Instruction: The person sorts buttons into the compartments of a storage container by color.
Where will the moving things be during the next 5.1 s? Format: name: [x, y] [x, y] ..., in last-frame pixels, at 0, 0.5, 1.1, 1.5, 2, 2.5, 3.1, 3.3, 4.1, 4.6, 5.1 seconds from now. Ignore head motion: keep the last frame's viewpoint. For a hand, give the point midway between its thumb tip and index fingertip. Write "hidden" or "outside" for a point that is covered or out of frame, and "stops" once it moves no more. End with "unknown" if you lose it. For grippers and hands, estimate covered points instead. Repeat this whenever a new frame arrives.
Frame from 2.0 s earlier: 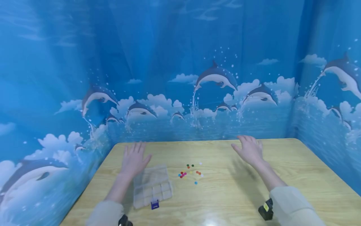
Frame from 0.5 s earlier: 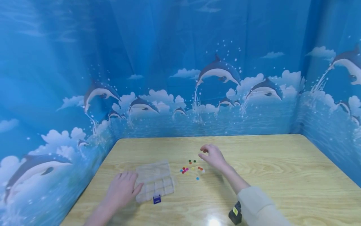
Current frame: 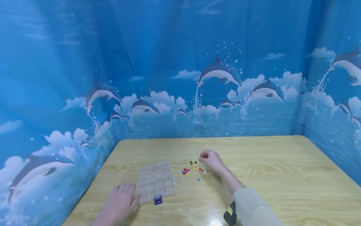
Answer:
orange button: [200, 169] [200, 169] [200, 169] [200, 169] [200, 169] [200, 170] [196, 161] [192, 160] [172, 164] [166, 165] [156, 170]
right hand: [199, 159] [199, 164] [200, 167] [199, 169] [199, 169] [200, 170] [196, 162] [192, 161] [172, 164] [166, 165] [156, 171]

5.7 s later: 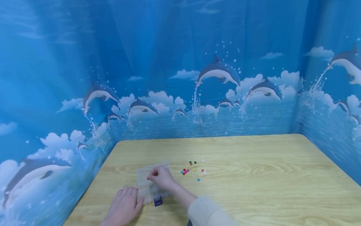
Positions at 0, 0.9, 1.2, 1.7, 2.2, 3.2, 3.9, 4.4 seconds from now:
orange button: [148, 179] [146, 185] hidden hidden hidden [145, 189] stops
right hand: [148, 179] [145, 186] [144, 186] [145, 187] [145, 187] [158, 169] [179, 160] [187, 160]

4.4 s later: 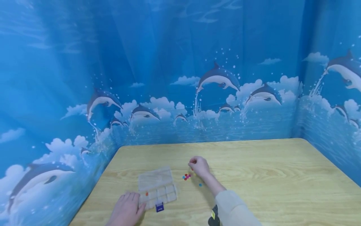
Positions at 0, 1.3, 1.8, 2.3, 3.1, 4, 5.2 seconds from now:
orange button: hidden hidden [193, 169] [194, 162] [180, 162] [160, 171] [147, 184]
right hand: [189, 164] [193, 170] [193, 168] [194, 163] [180, 163] [160, 172] [146, 185]

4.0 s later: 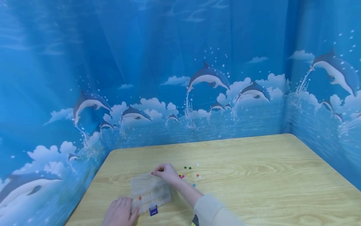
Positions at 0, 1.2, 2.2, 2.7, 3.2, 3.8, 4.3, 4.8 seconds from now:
orange button: [152, 173] [139, 188] [138, 198] stops
right hand: [153, 175] [139, 189] [140, 198] [142, 187] [154, 177] [170, 168] [187, 165] [195, 167]

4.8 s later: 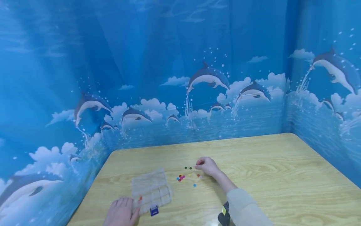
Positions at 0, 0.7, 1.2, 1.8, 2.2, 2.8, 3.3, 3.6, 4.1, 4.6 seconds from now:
orange button: [199, 175] [199, 175] [199, 175] hidden hidden [197, 173] [195, 171] [192, 169] [183, 169] [172, 174]
right hand: [195, 166] [197, 175] [198, 176] [198, 177] [197, 177] [197, 176] [195, 172] [192, 170] [183, 170] [172, 175]

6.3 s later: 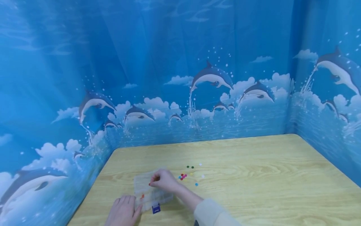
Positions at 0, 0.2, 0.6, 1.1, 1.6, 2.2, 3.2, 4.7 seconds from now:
orange button: [150, 185] [146, 185] [143, 188] [141, 191] [141, 196] stops
right hand: [149, 186] [146, 187] [143, 189] [141, 193] [141, 197] [141, 197] [157, 178] [184, 171]

